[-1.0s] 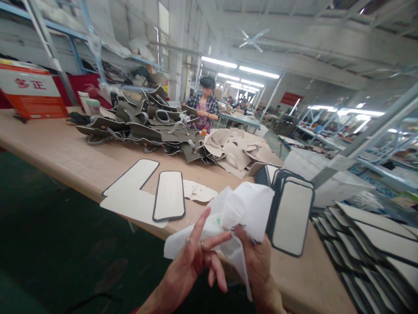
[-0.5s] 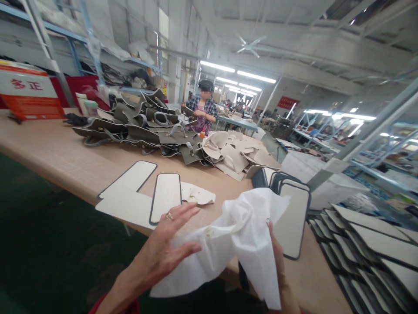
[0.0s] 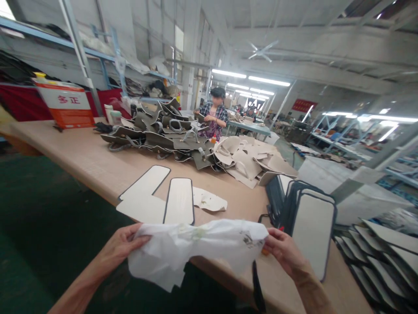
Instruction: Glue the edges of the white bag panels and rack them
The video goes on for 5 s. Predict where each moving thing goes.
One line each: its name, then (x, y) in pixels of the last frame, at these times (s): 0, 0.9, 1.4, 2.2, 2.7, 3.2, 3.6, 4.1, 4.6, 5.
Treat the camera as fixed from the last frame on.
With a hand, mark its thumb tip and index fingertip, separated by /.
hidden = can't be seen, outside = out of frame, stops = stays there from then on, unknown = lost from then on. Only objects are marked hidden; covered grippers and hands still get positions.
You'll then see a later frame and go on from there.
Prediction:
thin white cloth sheet: (196, 244) (221, 196) (247, 192) (244, 188) (229, 187) (242, 198) (244, 199) (235, 195) (237, 193) (234, 188)
left hand: (153, 237)/(151, 237) (135, 248)/(169, 216) (198, 222)/(201, 214) (231, 199)/(234, 198) unknown
right hand: (265, 232)/(263, 232) (242, 202)/(233, 196) (257, 180)/(257, 178) (254, 180)/(255, 178) (238, 198)/(237, 195) (254, 201)/(250, 194) (258, 202)/(246, 196) (242, 200)/(243, 199) (250, 193)/(255, 184) unknown

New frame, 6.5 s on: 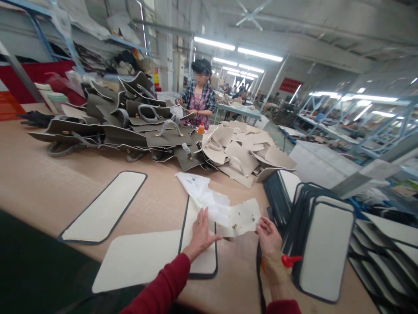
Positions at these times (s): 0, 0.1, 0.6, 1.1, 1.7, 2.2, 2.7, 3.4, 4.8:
thin white cloth sheet: (205, 195) (206, 199) (188, 193) (185, 191) (191, 194) (191, 195) (192, 195) (191, 195) (189, 191)
glue-stained cream scrap: (239, 219) (242, 217) (254, 209) (231, 210) (254, 218) (245, 231) (239, 250) (225, 237) (221, 240)
white panel with dark edging: (199, 237) (199, 241) (177, 235) stops
plain white panel: (142, 259) (115, 254) stops
left hand: (220, 233)/(205, 208) (221, 243)/(211, 214) (196, 233)/(195, 216) (195, 233)/(197, 212) (192, 235)/(195, 213) (193, 237)/(197, 215) (192, 236)/(198, 216) (191, 236)/(198, 218) (192, 240)/(193, 213)
right hand: (261, 218)/(260, 217) (258, 217)/(259, 215) (277, 199)/(281, 191) (267, 207)/(266, 195) (295, 221)/(291, 211) (262, 208)/(264, 210) (266, 213)/(265, 211) (234, 239)/(234, 235) (199, 223)/(200, 219)

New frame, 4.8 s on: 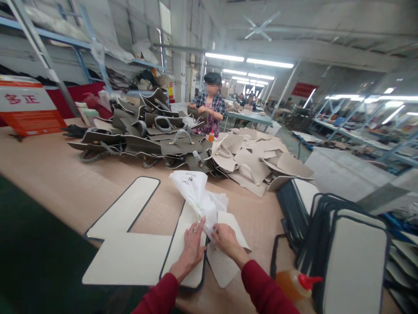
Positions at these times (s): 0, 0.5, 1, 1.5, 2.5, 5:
thin white cloth sheet: (199, 197) (200, 204) (198, 204) (193, 201) hidden (247, 207)
white panel with dark edging: (186, 244) (186, 244) (186, 244) (188, 240) (188, 230) (188, 235)
left hand: (201, 248)/(203, 220) (200, 245)/(202, 219) (198, 245)/(198, 218) (200, 245)/(200, 216) (199, 239)/(202, 226) (114, 256)/(112, 256)
right hand: (208, 231)/(209, 227) (243, 223)/(235, 219) (217, 200)/(218, 198) (229, 195)/(230, 194) unknown

